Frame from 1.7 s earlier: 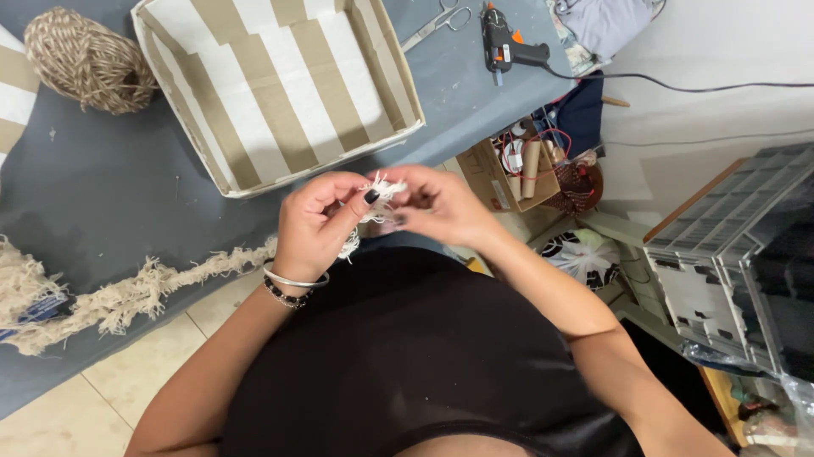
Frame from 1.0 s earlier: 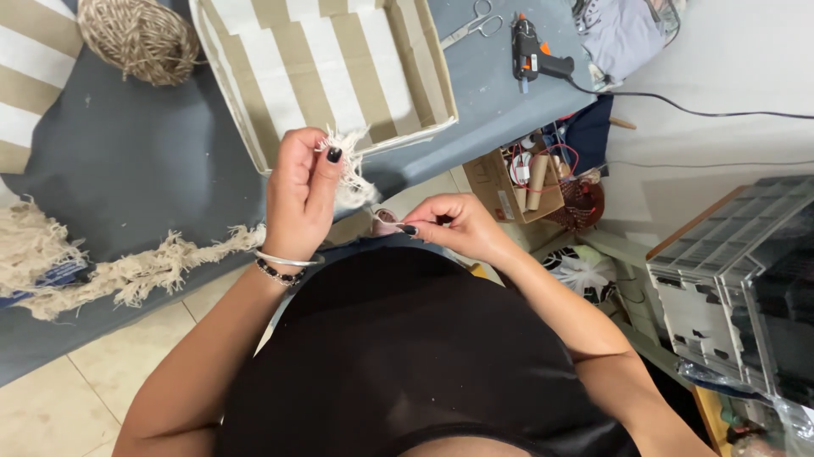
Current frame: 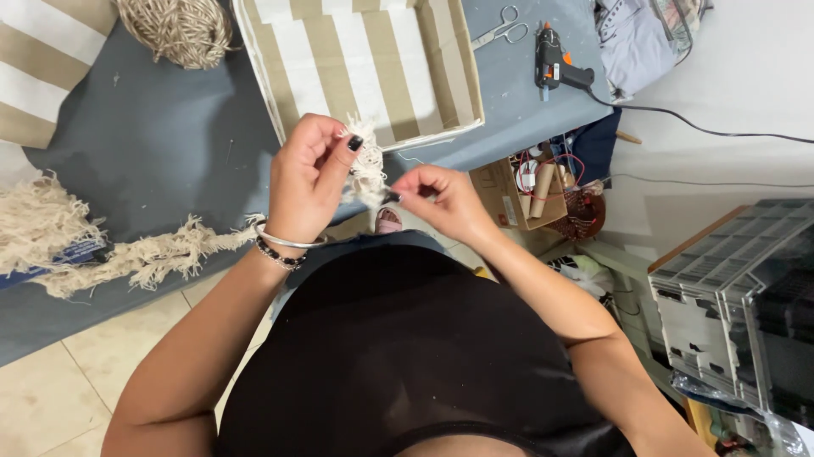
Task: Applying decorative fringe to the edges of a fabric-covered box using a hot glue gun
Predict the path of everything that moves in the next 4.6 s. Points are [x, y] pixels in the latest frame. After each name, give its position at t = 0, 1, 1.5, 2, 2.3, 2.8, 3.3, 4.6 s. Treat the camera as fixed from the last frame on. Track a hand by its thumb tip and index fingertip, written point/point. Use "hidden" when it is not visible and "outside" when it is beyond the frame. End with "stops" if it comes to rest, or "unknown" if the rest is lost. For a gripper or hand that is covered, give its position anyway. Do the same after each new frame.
cream fringe trim: [235, 239] [238, 236] [274, 216] [298, 201] [301, 202] [304, 206] [299, 204] [299, 170]
left hand: [353, 140]/[347, 139] [374, 216]/[376, 197] [383, 190]/[386, 183] [391, 157]/[382, 155] [391, 149]/[380, 141] [385, 147]/[381, 142] [391, 146]/[379, 142] [403, 146]/[404, 143]
right hand: [390, 196]/[393, 193] [456, 160]/[460, 157] [461, 177]/[463, 168] [479, 129]/[480, 124] [481, 126]/[483, 117] [483, 125]/[481, 119] [480, 125]/[478, 117] [471, 129]/[462, 121]

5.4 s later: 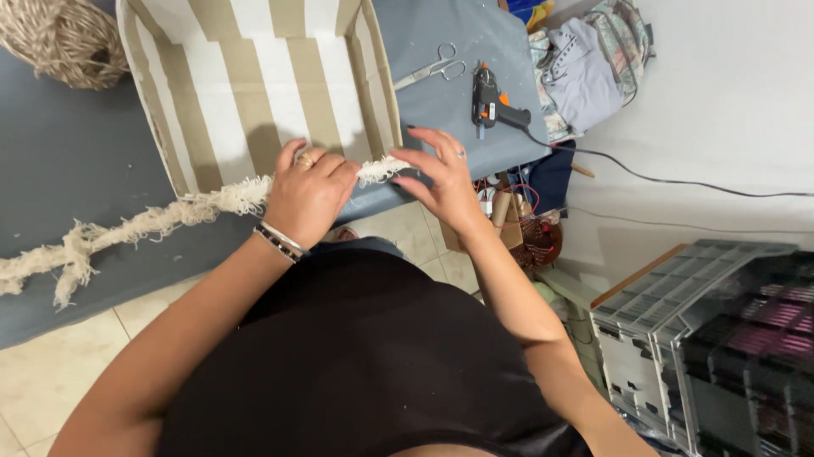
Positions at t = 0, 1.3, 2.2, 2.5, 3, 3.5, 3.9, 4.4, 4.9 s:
cream fringe trim: [223, 199] [199, 196] [160, 233] [126, 269] [196, 263] [134, 243] [100, 233] [85, 250] [76, 246]
left hand: [353, 171]/[350, 170] [322, 189]/[316, 165] [281, 228]/[287, 218] [256, 262]/[265, 247] [169, 279]/[173, 268] [90, 270]/[113, 276] [221, 231]/[224, 213] [182, 234]/[178, 231] [177, 242]/[183, 231]
right hand: [393, 177]/[394, 153] [391, 173]/[386, 152] [348, 208]/[345, 204] [351, 209]/[347, 201] [362, 208]/[362, 207] [334, 218]/[332, 216] [320, 216]/[320, 211] [328, 212]/[328, 209] [332, 219]/[334, 215]

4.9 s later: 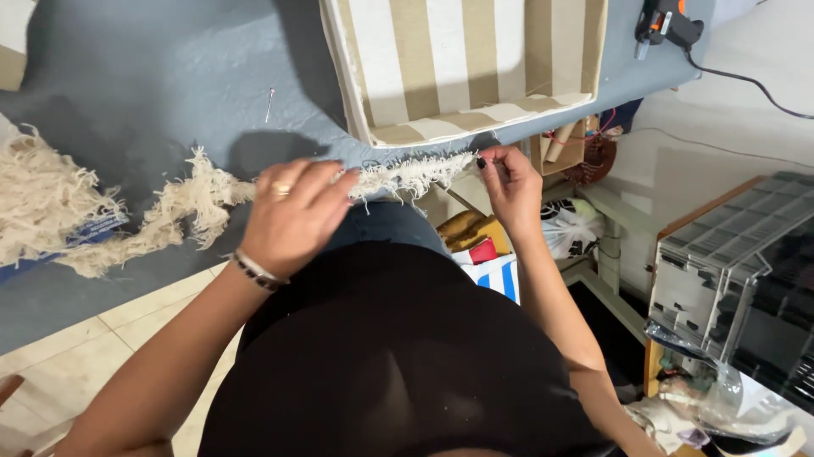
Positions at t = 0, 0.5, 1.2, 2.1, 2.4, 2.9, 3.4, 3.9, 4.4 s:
cream fringe trim: [235, 190] [256, 190] [247, 187] [210, 205] [198, 217] [159, 241] [153, 259] [178, 250] [172, 256]
left hand: [345, 190]/[352, 179] [359, 190]/[360, 193] [357, 192]/[351, 187] [329, 237]/[326, 207] [333, 245]/[337, 217] [305, 252]/[309, 192] [330, 248]/[330, 241] [334, 240]/[335, 233] [324, 235]/[325, 230]
right hand: [481, 160]/[483, 156] [393, 182]/[386, 173] [388, 201]/[390, 192] [362, 221]/[355, 214] [367, 226]/[362, 218] [372, 238]/[360, 233] [348, 256]/[348, 246] [360, 272]/[363, 244] [390, 240]/[371, 244]

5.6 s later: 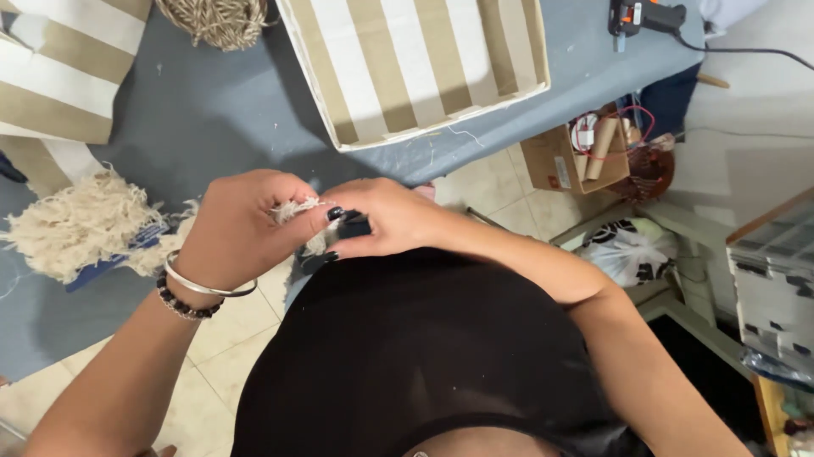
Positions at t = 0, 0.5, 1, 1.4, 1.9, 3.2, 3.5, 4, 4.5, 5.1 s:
cream fringe trim: [290, 209] [304, 222] [347, 221] [361, 215] [375, 201] [325, 196] [322, 191] [321, 195] stops
left hand: [322, 211]/[307, 213] [281, 211]/[282, 212] [349, 234]/[346, 242] [349, 222]/[355, 217] [344, 208]/[345, 199] [364, 227]/[365, 217] [408, 189]/[411, 175] [402, 192]/[407, 181] [400, 192]/[406, 180] [420, 192]/[427, 176]
right hand: [335, 250]/[318, 217] [434, 208]/[409, 192] [523, 201]/[521, 202] [531, 185]/[534, 179] [541, 148]/[536, 137] [471, 154]/[457, 148] [437, 147]/[426, 147] [430, 173]/[416, 171] [441, 162]/[421, 156] [452, 174]/[448, 159]

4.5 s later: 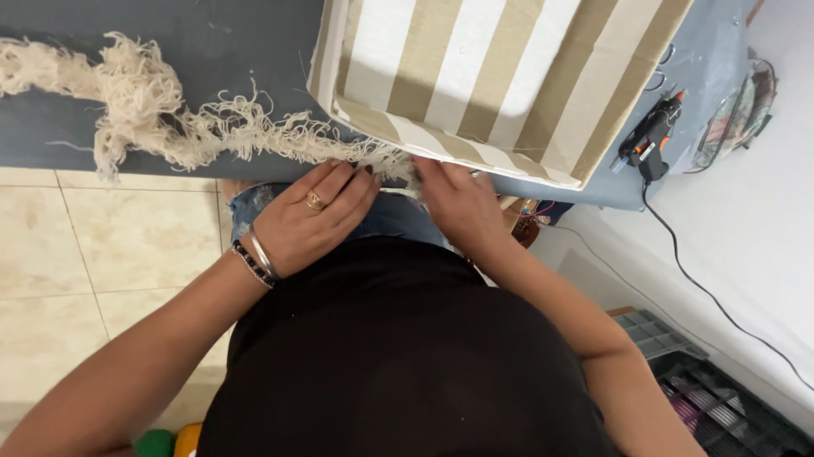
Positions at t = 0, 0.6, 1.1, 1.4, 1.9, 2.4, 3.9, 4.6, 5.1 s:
cream fringe trim: [242, 129] [247, 129] [259, 131] [266, 133] [263, 134] [262, 139] [280, 133] [316, 142] [316, 142]
beige and white striped fabric box: [496, 53] [496, 53] [496, 53] [496, 53] [496, 53] [496, 53] [496, 53] [496, 53] [537, 17]
black and orange hot glue gun: [650, 137] [650, 137] [650, 137] [650, 137] [650, 137] [650, 137] [650, 137] [649, 138] [667, 271]
left hand: [364, 197]/[379, 183] [390, 212]/[406, 194] [406, 203]/[421, 187] [413, 201]/[429, 183] [428, 210]/[442, 194] [440, 209]/[454, 190] [463, 206]/[474, 193] [363, 140]/[348, 69] [351, 108]/[368, 104]
right hand: [422, 176]/[406, 155] [424, 196]/[431, 178] [440, 187]/[449, 175] [468, 215]/[462, 200] [456, 194]/[467, 176] [481, 177]/[482, 176] [490, 197]/[484, 175] [646, 182]/[678, 135] [644, 285]/[664, 272]

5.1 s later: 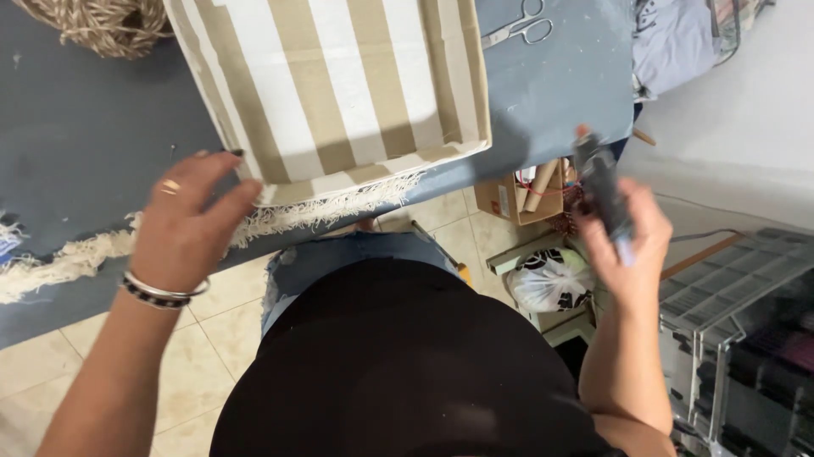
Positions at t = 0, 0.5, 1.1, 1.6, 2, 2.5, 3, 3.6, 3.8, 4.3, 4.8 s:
beige and white striped fabric box: [333, 74] [406, 67] [466, 56] [470, 57] [476, 69] [479, 70] [479, 72] [472, 71] [464, 70] [460, 56] [462, 49]
black and orange hot glue gun: [600, 188] [526, 240] [506, 226] [508, 228] [504, 218] [496, 216] [514, 210] [526, 206] [520, 209] [552, 193] [553, 192]
left hand: [247, 189]/[252, 182] [327, 165]/[333, 163] [417, 155]/[416, 154] [447, 167]/[440, 165] [446, 164]/[442, 165] [445, 159]/[442, 164] [446, 164]/[439, 166] [446, 166]/[439, 165] [443, 167]/[440, 166] [439, 174]/[442, 165] [439, 176]/[443, 168]
right hand: [584, 211]/[601, 190] [531, 257]/[532, 221] [513, 233]/[513, 207] [515, 233]/[513, 213] [510, 214]/[510, 206] [506, 211]/[506, 202] [519, 206]/[518, 202] [529, 203]/[530, 199] [527, 204]/[531, 199] [545, 201]/[555, 188] [545, 203]/[559, 187]

